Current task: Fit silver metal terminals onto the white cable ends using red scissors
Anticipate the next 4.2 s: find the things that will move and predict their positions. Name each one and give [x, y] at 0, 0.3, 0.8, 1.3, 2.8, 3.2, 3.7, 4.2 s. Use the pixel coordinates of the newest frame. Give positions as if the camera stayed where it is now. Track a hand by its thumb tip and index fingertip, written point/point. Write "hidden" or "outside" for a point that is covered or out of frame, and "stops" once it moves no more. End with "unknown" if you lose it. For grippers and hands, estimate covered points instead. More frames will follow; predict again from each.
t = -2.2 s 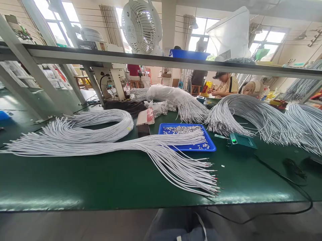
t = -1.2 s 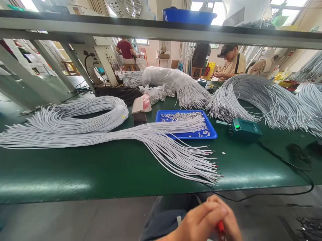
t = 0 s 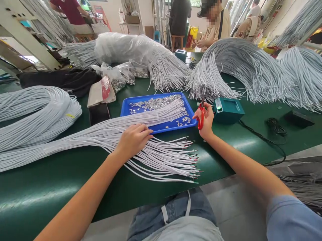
red-handled scissors: [202, 114] [204, 111] [205, 115] [204, 115] [193, 121] [189, 122] stops
left hand: [151, 133]/[152, 132] [151, 132]/[150, 131] [139, 122]/[136, 126] [174, 147]/[172, 148] [180, 130]/[180, 131] [180, 129]/[180, 132] [180, 128]/[179, 133] [180, 128]/[176, 135]
right hand: [197, 109]/[200, 106] [196, 107]/[202, 104] [195, 110]/[202, 106] [196, 111]/[201, 104] [181, 121]/[184, 110] [178, 125]/[181, 115] stops

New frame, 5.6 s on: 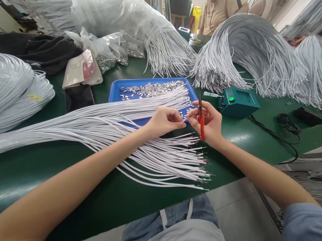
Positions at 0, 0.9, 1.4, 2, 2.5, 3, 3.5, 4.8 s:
red-handled scissors: [201, 119] [200, 119] [201, 118] [201, 118] [201, 117] [198, 117] [194, 123] [201, 120]
left hand: [187, 126]/[179, 126] [190, 126]/[182, 128] [192, 123]/[182, 128] [191, 124]/[183, 128] [190, 124]/[184, 127] [186, 115]/[184, 116] [185, 118]/[185, 119] [186, 123]/[182, 126]
right hand: [187, 119]/[192, 107] [185, 119]/[192, 107] [187, 116]/[195, 105] [187, 117]/[192, 106] [186, 117]/[192, 107] [189, 117]/[190, 109] [187, 125]/[183, 115] [185, 122]/[189, 111]

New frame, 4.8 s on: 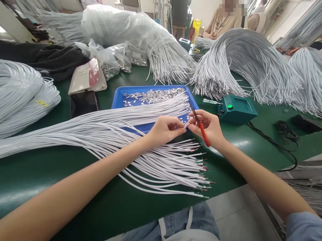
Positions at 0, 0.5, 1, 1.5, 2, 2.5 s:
white cable: [179, 130] [179, 130] [180, 130] [178, 132] [178, 130] [174, 135]

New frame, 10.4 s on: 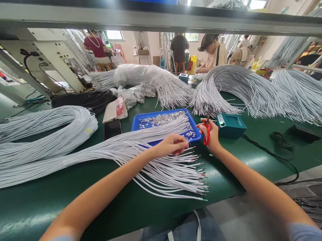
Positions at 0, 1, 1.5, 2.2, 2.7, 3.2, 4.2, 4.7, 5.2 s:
red-handled scissors: [207, 130] [199, 136] [199, 137] [196, 140] [196, 139] [195, 140] [191, 144] stops
left hand: [191, 146]/[188, 152] [187, 147]/[186, 145] [185, 144]/[187, 144] [187, 142]/[186, 146] [188, 142]/[184, 147] [184, 136]/[183, 139] [185, 140]/[185, 141] stops
right hand: [199, 125]/[200, 121] [187, 137]/[189, 130] [186, 139]/[189, 131] [185, 139]/[188, 132] [184, 140]/[187, 132] [188, 138]/[188, 130] [185, 144]/[183, 135] stops

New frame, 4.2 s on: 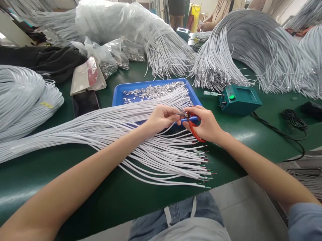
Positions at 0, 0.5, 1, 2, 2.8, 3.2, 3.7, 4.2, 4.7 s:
red-handled scissors: [191, 124] [192, 125] [191, 124] [202, 119] [200, 120] [199, 120] [198, 119] [201, 117] [200, 119]
white cable: [171, 127] [170, 126] [171, 127] [177, 124] [176, 126] [176, 125] [177, 125] stops
left hand: [185, 119]/[184, 120] [185, 118]/[184, 121] [187, 120]/[186, 122] [189, 124]/[184, 125] [186, 126]/[181, 126] [186, 123]/[179, 126] [185, 123]/[178, 126] [184, 122]/[183, 127] [185, 121]/[184, 125]
right hand: [184, 124]/[181, 113] [184, 124]/[181, 114] [185, 125]/[181, 115] [186, 119]/[189, 110] [185, 121]/[189, 111] [182, 119]/[189, 110] [182, 121]/[186, 112] [188, 119]/[188, 107] [187, 118]/[188, 107]

